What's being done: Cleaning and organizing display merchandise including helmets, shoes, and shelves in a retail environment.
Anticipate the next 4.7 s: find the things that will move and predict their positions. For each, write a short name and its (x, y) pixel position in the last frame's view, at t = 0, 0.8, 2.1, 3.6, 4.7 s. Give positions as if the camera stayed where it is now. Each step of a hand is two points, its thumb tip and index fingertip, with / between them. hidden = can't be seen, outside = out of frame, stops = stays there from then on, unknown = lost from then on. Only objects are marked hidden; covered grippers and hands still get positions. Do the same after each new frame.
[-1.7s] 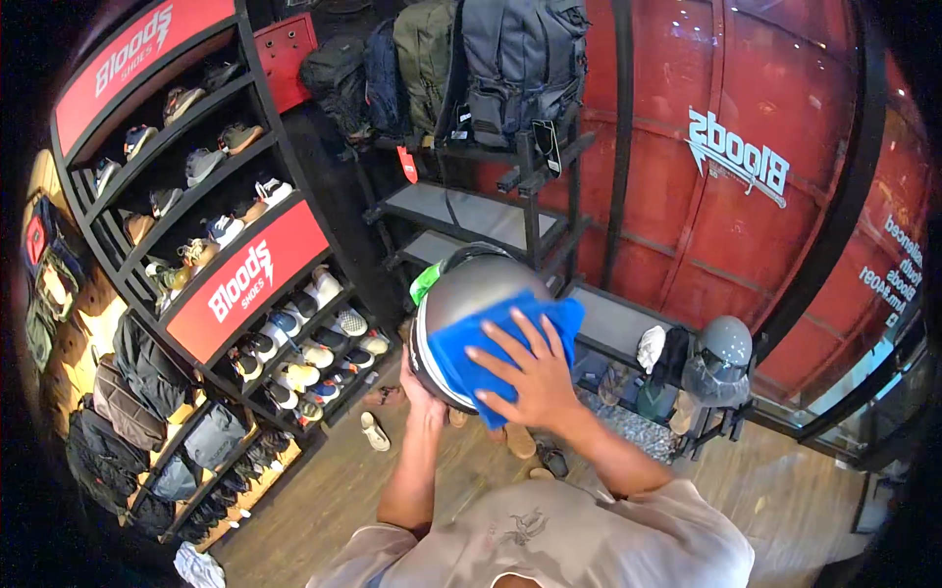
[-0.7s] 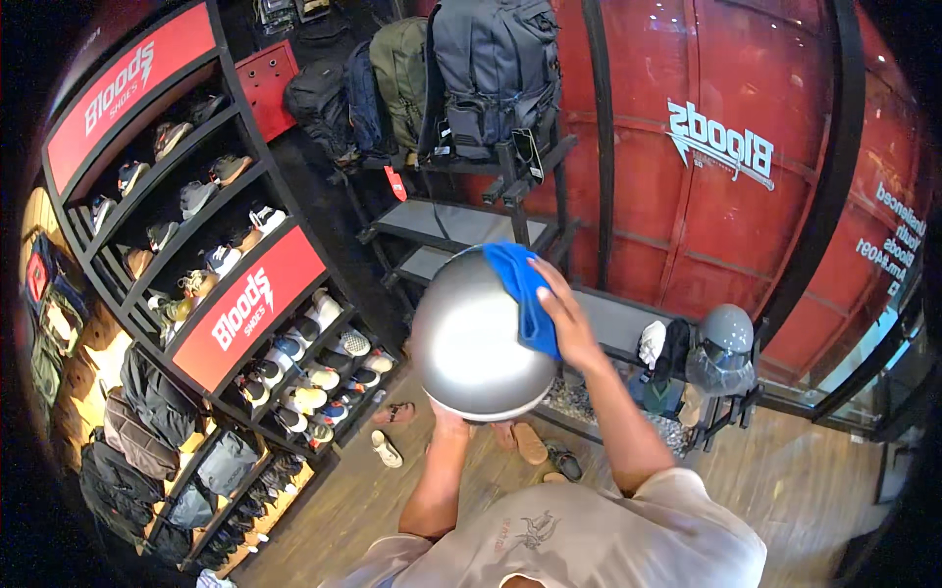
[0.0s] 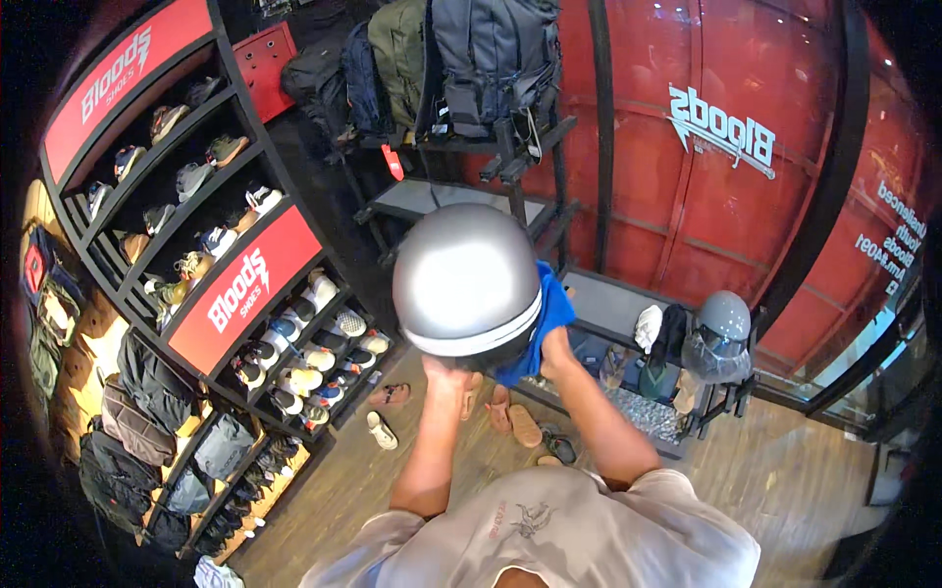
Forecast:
silver helmet with green visor wrap: (468, 287) (472, 267) (453, 292) (467, 300) (503, 292)
blue cleaning cloth: (548, 318) (522, 316) (591, 344) (497, 361) hidden
left hand: (428, 322)/(448, 303) (443, 338)/(477, 318) (389, 326)/(398, 305) (405, 332)/(418, 308) unknown
right hand: (556, 285)/(527, 280) (534, 282)/(524, 291) (603, 316)/(587, 323) (480, 290)/(487, 282) (509, 354)/(509, 330)

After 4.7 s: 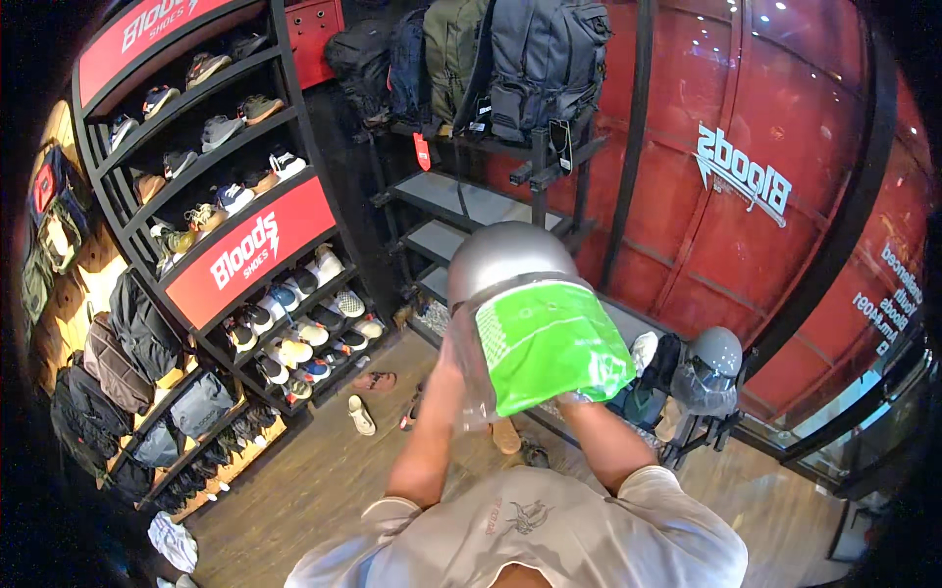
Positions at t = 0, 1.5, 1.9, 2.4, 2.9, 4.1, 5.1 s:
silver helmet with green visor wrap: (515, 294) (507, 322) (518, 346) (535, 343) (523, 360) (478, 318) (560, 364)
blue cleaning cloth: hidden (518, 268) (579, 295) (536, 312) (554, 294) (531, 321) (524, 442)
right hand: (513, 355)/(515, 331) (479, 346)/(465, 317) (564, 279)/(536, 298) (477, 359)/(468, 315) (503, 319)/(497, 292) (490, 353)/(490, 309) (599, 389)/(572, 379)

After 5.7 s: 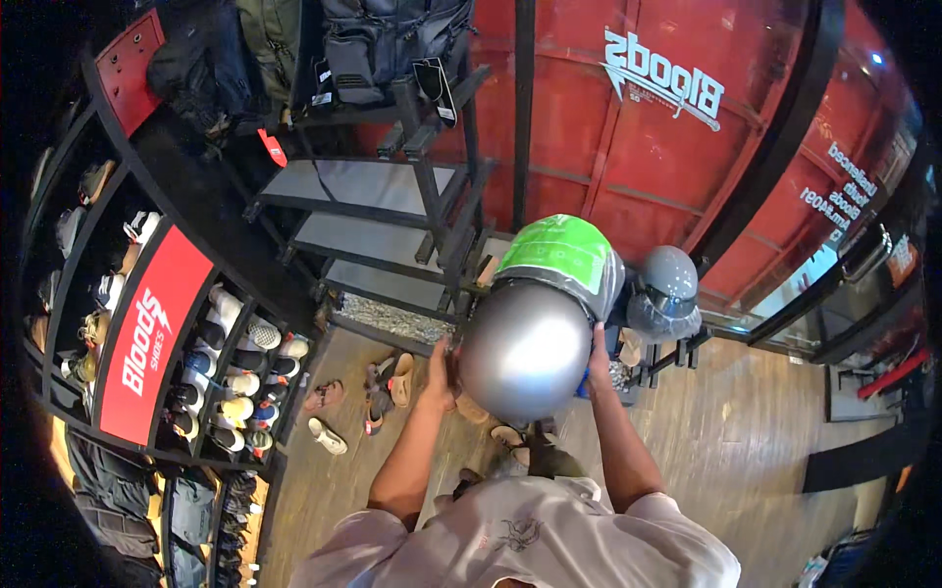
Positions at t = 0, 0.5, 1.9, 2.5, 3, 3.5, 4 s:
silver helmet with green visor wrap: (527, 341) (524, 312) (514, 285) (512, 304) (480, 353) (446, 375) (437, 386)
blue cleaning cloth: (584, 387) (612, 258) (567, 374) (606, 233) (490, 266) (486, 318) (449, 315)
left hand: (447, 340)/(471, 345) (453, 320)/(467, 308) (474, 295)/(489, 283) (428, 296)/(457, 287) (394, 337)/(417, 327) (367, 359)/(391, 352) (346, 375)/(369, 368)
right hand: (597, 323)/(568, 325) (610, 204)/(596, 208) (583, 293)/(559, 306) (632, 200)/(617, 207) (529, 292)/(521, 268) (450, 339)/(446, 328) (457, 315)/(457, 303)

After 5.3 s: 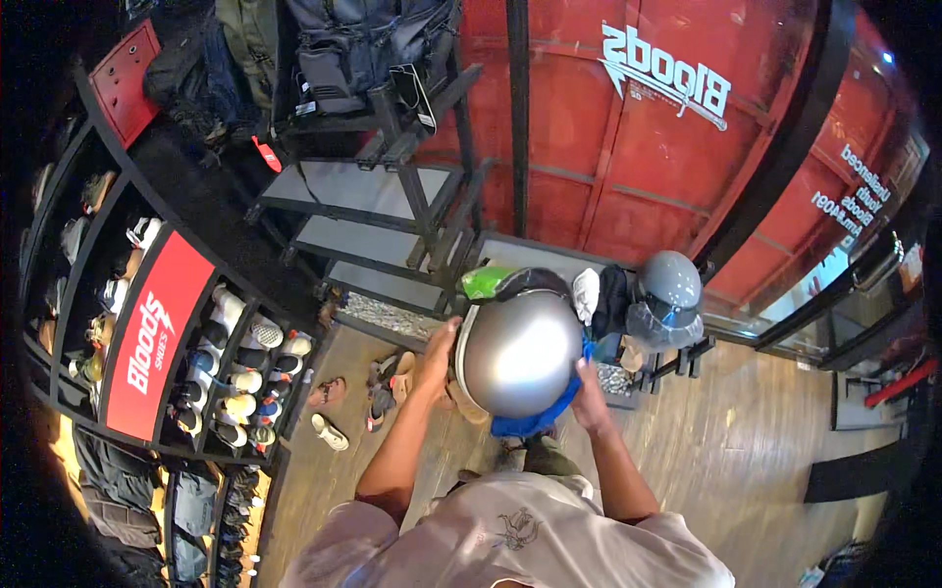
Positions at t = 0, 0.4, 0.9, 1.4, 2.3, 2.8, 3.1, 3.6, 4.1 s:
silver helmet with green visor wrap: (520, 348) (541, 290) (542, 252) (535, 256) (560, 252) stops
blue cleaning cloth: (542, 415) (584, 329) (573, 260) (567, 283) (642, 354) (695, 325) (694, 328) (704, 316) (717, 300)
glossy gray helmet with white stripes: (667, 294) (667, 294) (667, 294) (667, 294) (667, 294) (664, 300) (666, 300) (678, 321) (666, 332)
left hand: (450, 328)/(458, 319) (497, 284)/(490, 288) (493, 253)/(505, 264) (482, 252)/(490, 265) (590, 320)/(590, 315) (627, 320)/(616, 316) (639, 318)/(625, 312) (639, 310)/(634, 316) (640, 333)/(638, 323)
right hand: (583, 360)/(572, 350) (568, 319)/(586, 299) (548, 273)/(580, 246) (552, 283)/(573, 269) (648, 342)/(645, 342) (695, 301)/(687, 305) (698, 305)/(679, 309) (711, 327)/(691, 322) (727, 282)/(702, 288)

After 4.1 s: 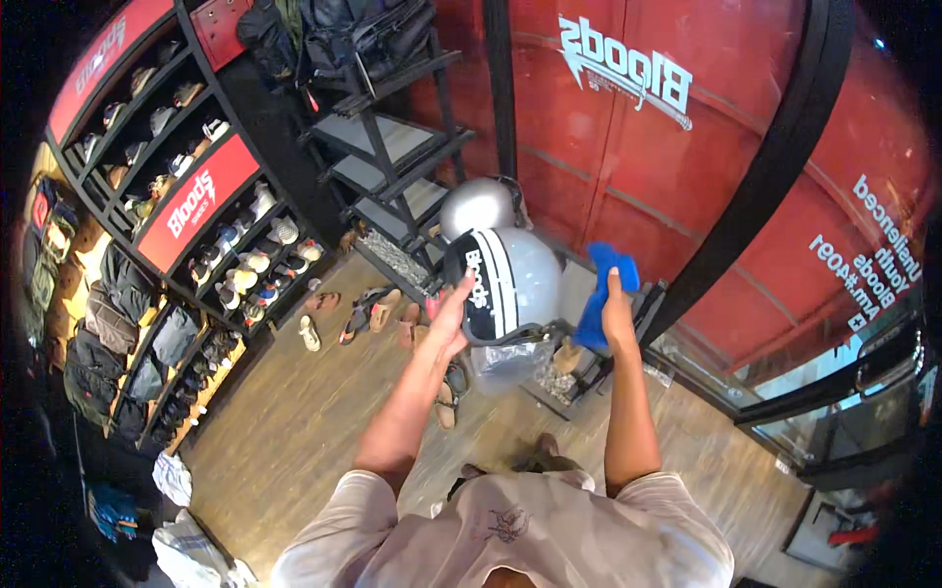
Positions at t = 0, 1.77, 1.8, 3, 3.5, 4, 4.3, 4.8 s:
blue cleaning cloth: (605, 294) (564, 289) (573, 285) (465, 322) (501, 245) (553, 283) (542, 246) (470, 335)
glossy gray helmet with white stripes: (505, 290) (495, 286) (500, 288) (445, 285) (468, 327) (470, 336) (456, 324) (457, 311)
left hand: (469, 275)/(489, 276) (466, 298)/(478, 297) (479, 305)/(487, 304) (425, 285)/(467, 279) (457, 308)/(476, 304) (419, 309)/(441, 307) (403, 305)/(450, 295) (454, 327)/(463, 311)
right hand: (611, 271)/(600, 279) (559, 279)/(531, 283) (559, 282)/(531, 284) (483, 314)/(466, 272) (493, 274)/(499, 246) (541, 282)/(549, 291) (531, 267)/(531, 262) (474, 325)/(467, 286)

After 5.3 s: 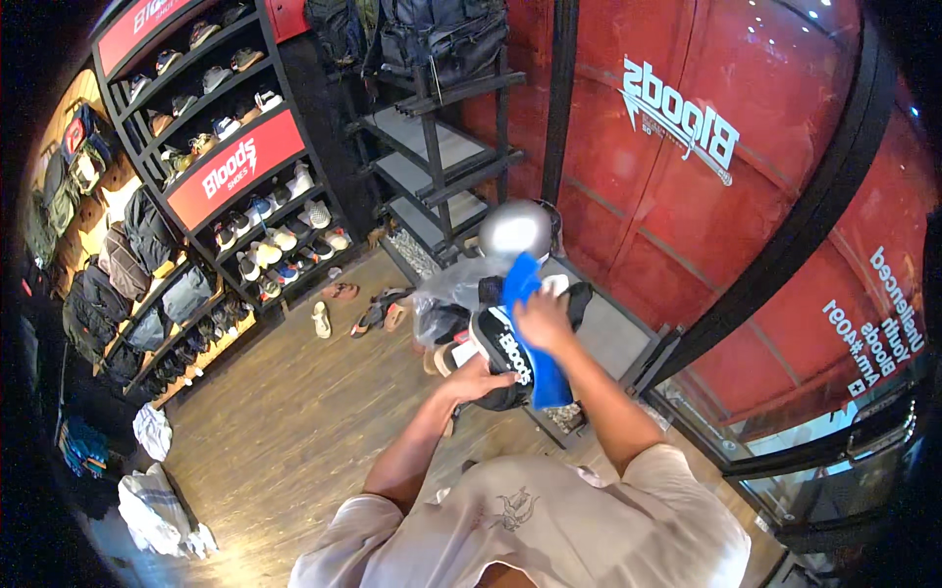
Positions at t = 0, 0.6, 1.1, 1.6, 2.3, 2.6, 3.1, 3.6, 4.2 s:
blue cleaning cloth: (536, 331) (577, 354) (611, 319) (507, 314) (527, 291) (507, 296) (585, 333) (529, 320) (597, 324)
glossy gray helmet with white stripes: (508, 345) (521, 324) (500, 335) (488, 318) (486, 315) (483, 318) (496, 285) (476, 288) (508, 286)
left hand: (514, 383)/(519, 356) (464, 312)/(491, 314) (437, 326)/(469, 319) (428, 312)/(459, 299) (438, 309)/(454, 307) (439, 310)/(453, 302) (415, 306)/(439, 286) (405, 304)/(434, 280) (437, 298)/(458, 280)
right hand: (512, 309)/(523, 289) (579, 338)/(570, 337) (622, 286)/(618, 291) (530, 308)/(549, 265) (536, 278)/(541, 253) (532, 285)/(538, 260) (561, 304)/(545, 288) (522, 311)/(505, 251) (579, 310)/(564, 291)

